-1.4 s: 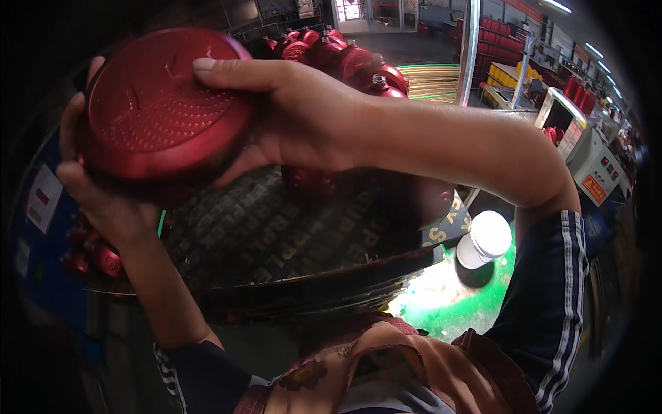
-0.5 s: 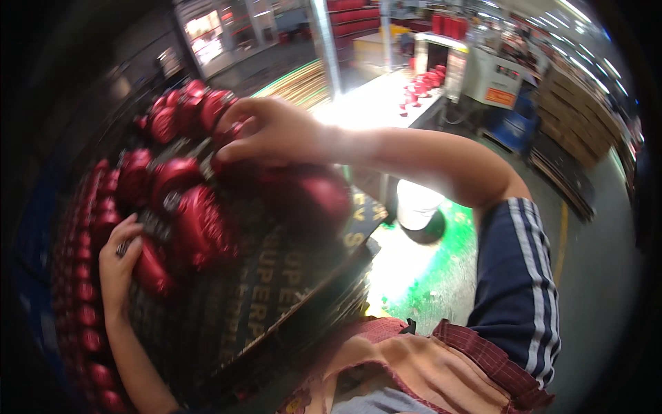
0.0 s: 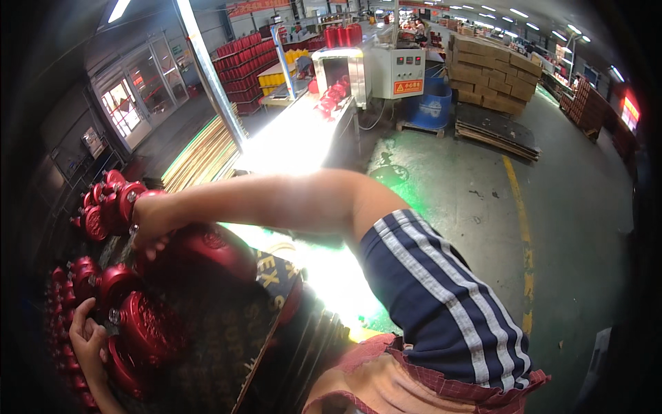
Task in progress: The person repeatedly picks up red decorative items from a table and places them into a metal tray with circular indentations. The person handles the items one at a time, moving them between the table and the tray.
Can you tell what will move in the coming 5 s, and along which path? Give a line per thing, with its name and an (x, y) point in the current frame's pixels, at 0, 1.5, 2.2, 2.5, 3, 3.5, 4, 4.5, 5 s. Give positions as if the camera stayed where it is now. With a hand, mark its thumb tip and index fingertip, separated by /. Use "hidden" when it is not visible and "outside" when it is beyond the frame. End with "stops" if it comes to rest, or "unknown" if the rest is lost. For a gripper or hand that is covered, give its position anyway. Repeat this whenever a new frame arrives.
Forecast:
round red bottle: (126, 367) hidden (358, 164) (337, 138) (313, 117) (313, 128) (308, 120) (308, 109) (308, 109)
round red bottle: (152, 328) (360, 248) (352, 153) (335, 126) (309, 104) (308, 113) (315, 100) stops
round red bottle: (157, 259) (407, 165) (414, 173) (380, 135) (319, 109) (316, 120) (319, 114) (336, 102) (346, 145)
round red bottle: (212, 259) (453, 163) (436, 166) (400, 125) (335, 96) (326, 104) (322, 99) (326, 93) (326, 93)
left hand: (103, 327)/(93, 300) (240, 355)/(198, 327) (347, 175)/(342, 171) (327, 148)/(323, 146) (303, 126)/(296, 130) (307, 139)/(301, 140) (299, 131)/(298, 131) (319, 160)/(317, 161) (339, 205)/(338, 209)
right hand: (136, 249)/(148, 252) (416, 158)/(405, 154) (422, 169)/(416, 166) (387, 129)/(382, 128) (324, 104)/(319, 106) (316, 115)/(312, 119) (319, 111)/(316, 102) (341, 98)/(339, 99) (343, 140)/(342, 145)

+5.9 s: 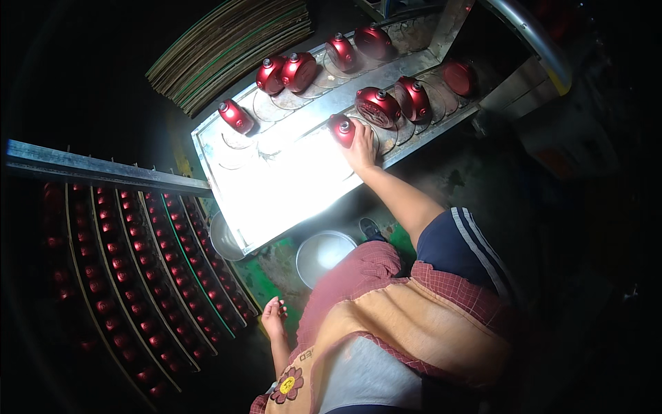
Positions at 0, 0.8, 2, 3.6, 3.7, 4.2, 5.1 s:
round red bottle: (379, 108) (415, 95) (461, 35) hidden hidden hidden hidden
round red bottle: (344, 131) (393, 118) (393, 118) hidden hidden hidden hidden
round red bottle: (237, 116) (246, 130) (409, 84) (396, 90) (396, 90) hidden hidden
left hand: (274, 302)/(276, 298) (249, 124)/(228, 115) (400, 121)/(384, 98) (302, 403)/(287, 398) outside unknown
right hand: (338, 143)/(352, 118) (413, 98)/(425, 82) (416, 121)/(390, 93) (255, 217)/(233, 208) (199, 227)/(176, 217) unknown

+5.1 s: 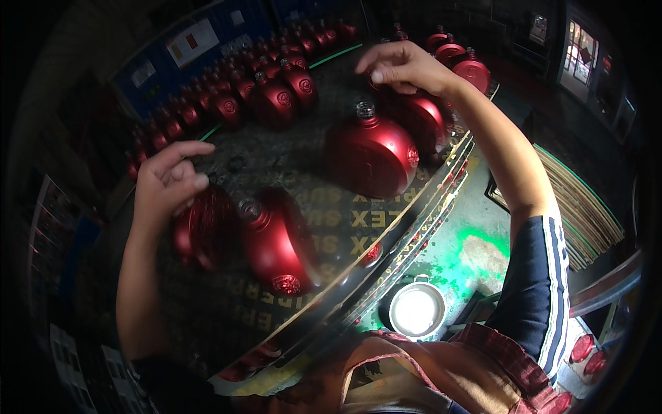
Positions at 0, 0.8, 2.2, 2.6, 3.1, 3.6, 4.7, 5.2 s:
round red bottle: (204, 228) (212, 287) outside (520, 409) (523, 393) (545, 380) (557, 378) (566, 378)
round red bottle: (277, 243) (272, 258) outside (548, 391) (541, 381) hidden hidden hidden
round red bottle: (370, 155) (389, 163) outside (546, 394) (544, 386) (555, 385) (576, 371) (581, 381)
round red bottle: (419, 119) (457, 173) hidden outside (544, 406) hidden hidden hidden
left hand: (204, 181)/(208, 149) (250, 233)/(250, 212) outside (531, 390)/(536, 384) (534, 377)/(536, 373) (545, 368)/(550, 363) (549, 375)/(556, 364) (560, 376)/(564, 369)
right hand: (373, 79)/(361, 74) (401, 151)/(390, 126) outside (546, 402)/(549, 396) (552, 384)/(555, 379) unknown

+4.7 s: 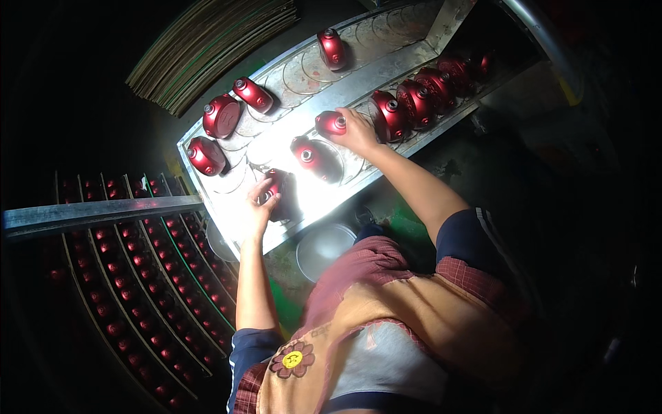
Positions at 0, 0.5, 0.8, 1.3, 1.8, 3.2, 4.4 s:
round red bottle: (276, 195) (312, 161) (341, 150) (341, 150) (341, 150) hidden hidden
round red bottle: (333, 124) (385, 105) (413, 110) (413, 110) (413, 110) hidden hidden
round red bottle: hidden hidden hidden hidden hidden (76, 317) (122, 389)
left hand: (278, 194)/(269, 177) (316, 160)/(309, 149) (333, 173)/(324, 159) (282, 322)/(282, 317) (293, 373)/(292, 368) (79, 351)/(73, 349) unknown
right hand: (332, 138)/(340, 109) (378, 110)/(398, 91) (422, 135)/(437, 118) (387, 240)/(392, 221) (293, 307)/(288, 302) (75, 330)/(70, 330) (123, 381)/(104, 360)

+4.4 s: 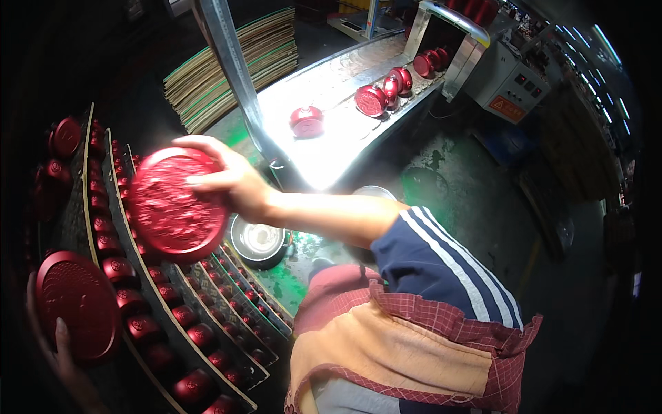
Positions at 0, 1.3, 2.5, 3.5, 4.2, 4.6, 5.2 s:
round red bottle: hidden (381, 159) (341, 99) (378, 76) stops
round red bottle: (179, 204) (424, 165) (370, 71) (386, 60) (393, 65) stops
right hand: (196, 187)/(182, 144) (420, 180)/(398, 182) (363, 106)/(357, 90) (376, 89)/(384, 76) (394, 76)/(405, 64) (363, 127)/(362, 117) (237, 204)/(230, 197)

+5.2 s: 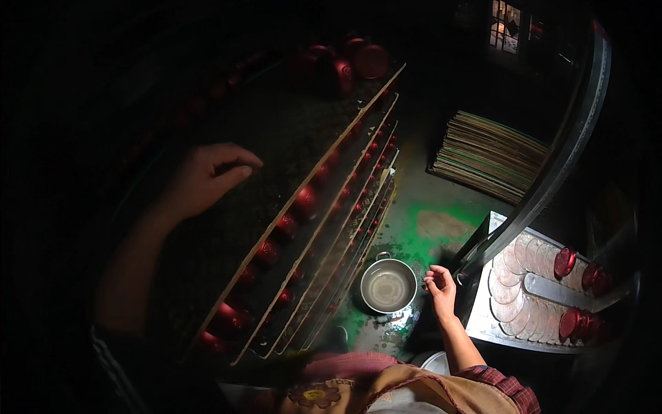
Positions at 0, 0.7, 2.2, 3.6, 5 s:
pair of round red bottles: (312, 64) (307, 52) (287, 78) (247, 372) (548, 391)
pair of round red bottles: hidden (342, 56) (335, 58) (431, 390) (554, 404)
left hand: (248, 175)/(257, 167) (307, 33)/(309, 33) (287, 55)/(287, 54) (151, 256)/(170, 257) (534, 385)/(539, 382)
right hand: (428, 279)/(431, 268) (356, 30)/(360, 22) (316, 48)/(323, 45) (430, 348)/(435, 324) unknown

